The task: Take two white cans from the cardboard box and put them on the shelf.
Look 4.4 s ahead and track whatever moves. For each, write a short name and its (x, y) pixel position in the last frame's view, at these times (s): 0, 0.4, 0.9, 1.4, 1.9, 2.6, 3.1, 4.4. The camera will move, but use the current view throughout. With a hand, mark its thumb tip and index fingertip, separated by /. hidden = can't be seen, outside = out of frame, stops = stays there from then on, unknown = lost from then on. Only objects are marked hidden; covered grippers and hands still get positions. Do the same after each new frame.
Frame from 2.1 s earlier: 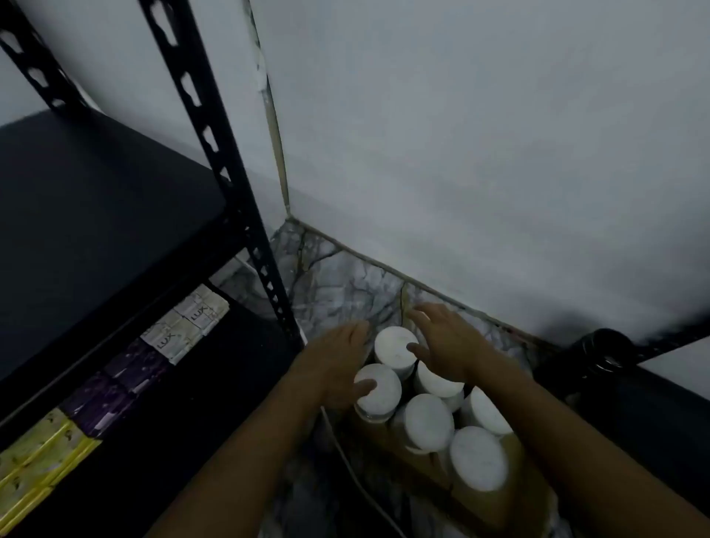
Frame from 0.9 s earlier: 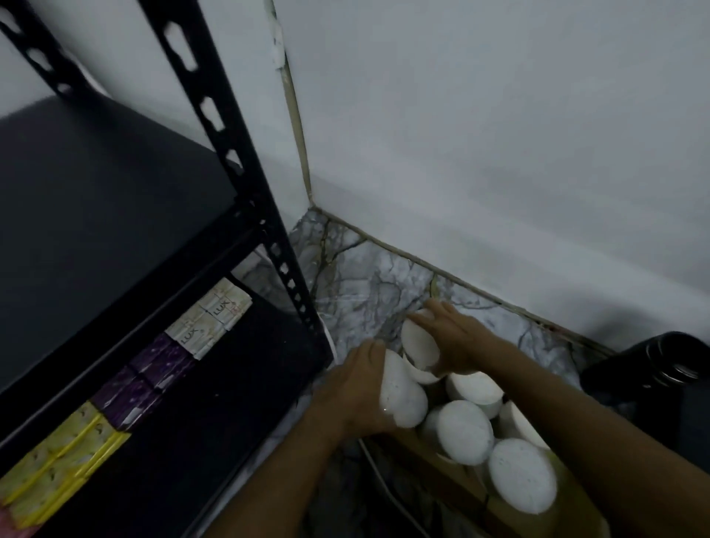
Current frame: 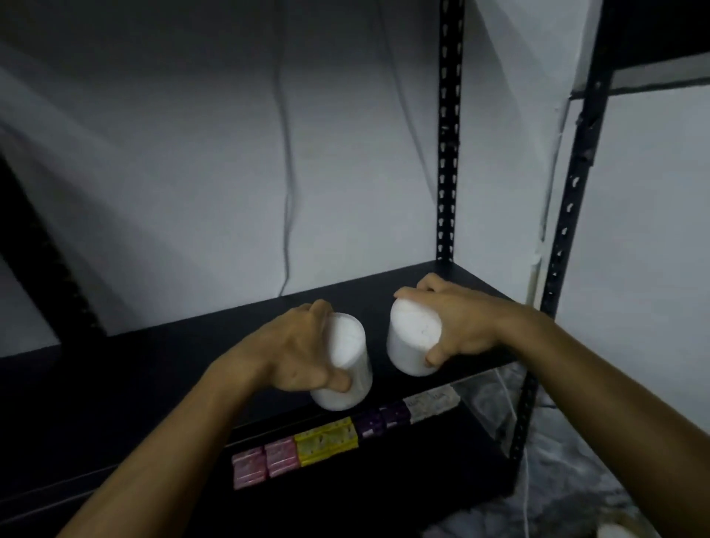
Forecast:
white can: (342, 362) (255, 371) (236, 378) (230, 371) (163, 356) (108, 335) (103, 329) (82, 323)
white can: (414, 336) (333, 340) (312, 353) (308, 351) (231, 341) (166, 324) (159, 318) (167, 315)
left hand: (352, 383)/(338, 321) (273, 383)/(252, 336) (265, 379)/(226, 346) (256, 395)/(241, 346) (187, 373)/(174, 330) (130, 345)/(117, 317) (121, 338)/(111, 317) (150, 321)/(133, 282)
right hand: (426, 363)/(393, 294) (338, 359)/(310, 308) (317, 365)/(282, 316) (299, 370)/(287, 326) (228, 357)/(214, 326) (156, 332)/(147, 307) (145, 325)/(135, 301) (192, 314)/(185, 277)

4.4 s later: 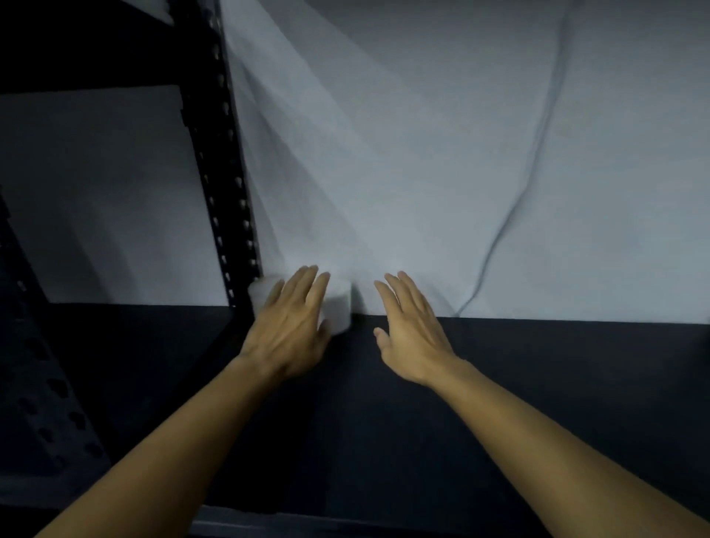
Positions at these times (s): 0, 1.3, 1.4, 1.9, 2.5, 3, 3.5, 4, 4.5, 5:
white can: hidden hidden hidden outside outside outside outside (605, 523) (418, 486) (434, 489)
white can: hidden hidden hidden hidden hidden hidden hidden outside (573, 499) (578, 501)

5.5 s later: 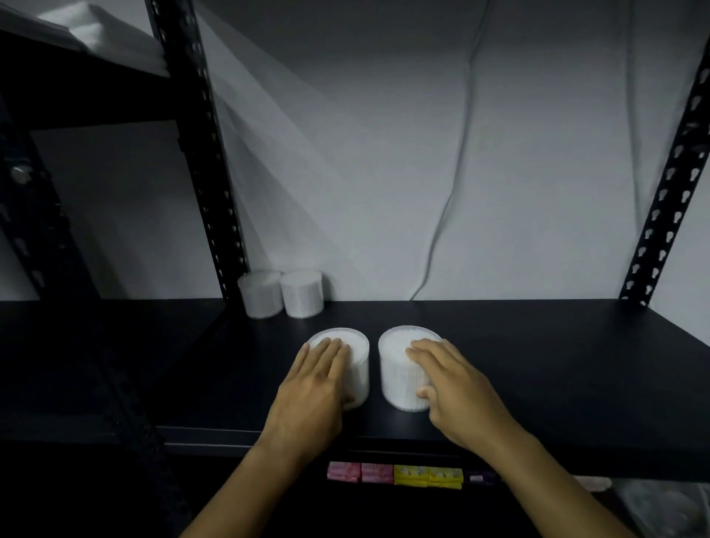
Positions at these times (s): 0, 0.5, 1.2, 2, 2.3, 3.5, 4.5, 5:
white can: (342, 367) (339, 321) (344, 296) stops
white can: (408, 367) (383, 321) (382, 295) stops
left hand: (337, 414)/(341, 356) (339, 331)/(340, 289) (347, 304)/(345, 270) (350, 301)/(346, 268) (351, 303)/(347, 270) outside/(709, 402) outside outside
right hand: (429, 392)/(407, 352) (400, 335)/(384, 304) (392, 306)/(382, 280) (391, 306)/(382, 281) (387, 303)/(381, 274) outside outside outside

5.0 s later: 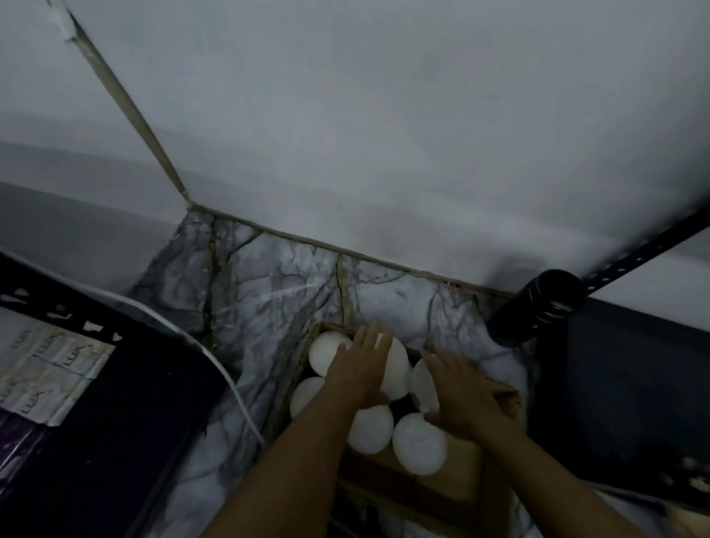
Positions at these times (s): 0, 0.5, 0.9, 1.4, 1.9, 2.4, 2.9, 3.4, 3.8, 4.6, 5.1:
white can: (389, 367) (384, 363) (327, 341) (105, 395) hidden hidden hidden hidden hidden hidden hidden
white can: (427, 384) (423, 383) (378, 357) (112, 490) hidden hidden hidden hidden hidden hidden hidden
left hand: (391, 398)/(387, 326) (380, 389)/(377, 327) (342, 388)/(304, 307) outside unknown
right hand: (418, 407)/(423, 351) (410, 402)/(419, 349) (366, 390)/(365, 307) outside/(45, 370) unknown

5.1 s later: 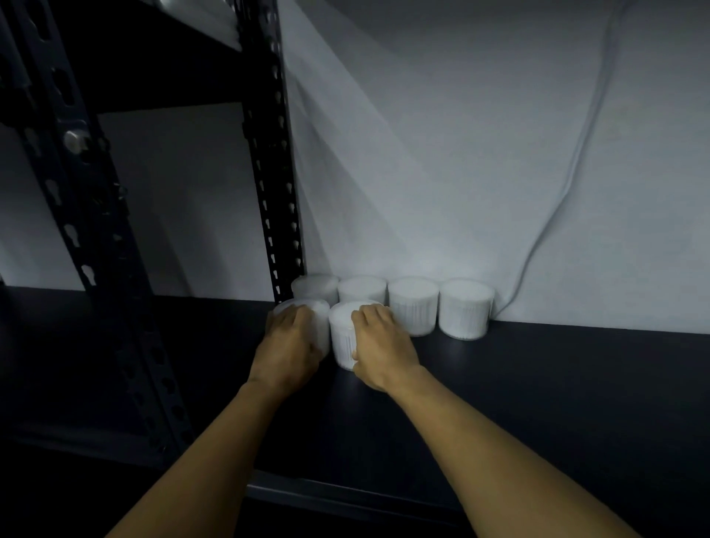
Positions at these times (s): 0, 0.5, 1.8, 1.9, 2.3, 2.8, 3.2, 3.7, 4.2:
left hand: (314, 336)/(313, 320) (315, 337)/(311, 313) (475, 363)/(481, 298) (584, 393)/(586, 318) outside unknown
right hand: (352, 351)/(353, 315) (347, 348)/(351, 310) (538, 406)/(552, 333) (662, 456)/(681, 368) unknown

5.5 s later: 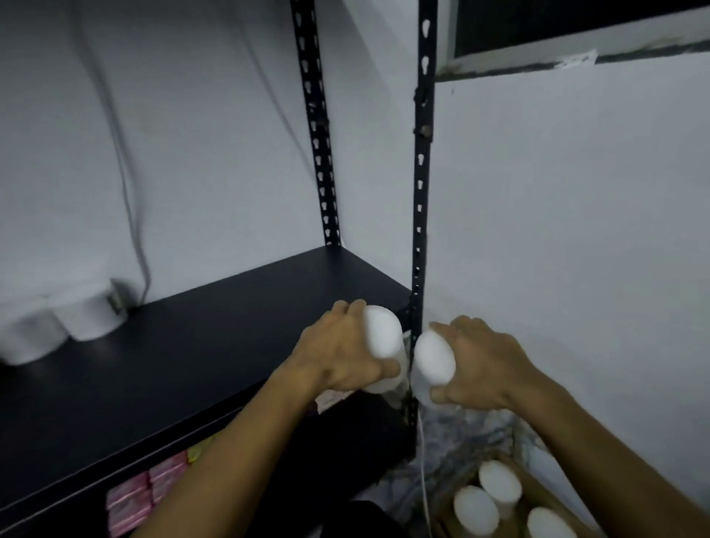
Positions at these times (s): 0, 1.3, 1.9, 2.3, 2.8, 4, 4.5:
white can: (383, 348) outside outside outside outside outside outside
white can: (434, 367) (74, 394) (68, 371) (58, 349) (56, 341) (37, 342) (46, 345)
left hand: (399, 365)/(372, 308) (9, 432)/outside (4, 452)/outside (5, 389)/outside (6, 376)/outside (21, 383)/outside (179, 345)/(164, 299)
right hand: (424, 394)/(423, 320) (59, 412)/(48, 337) (119, 380)/(76, 347) (65, 356)/(71, 320) (74, 348)/(69, 315) (66, 353)/(68, 304) (238, 331)/(238, 286)

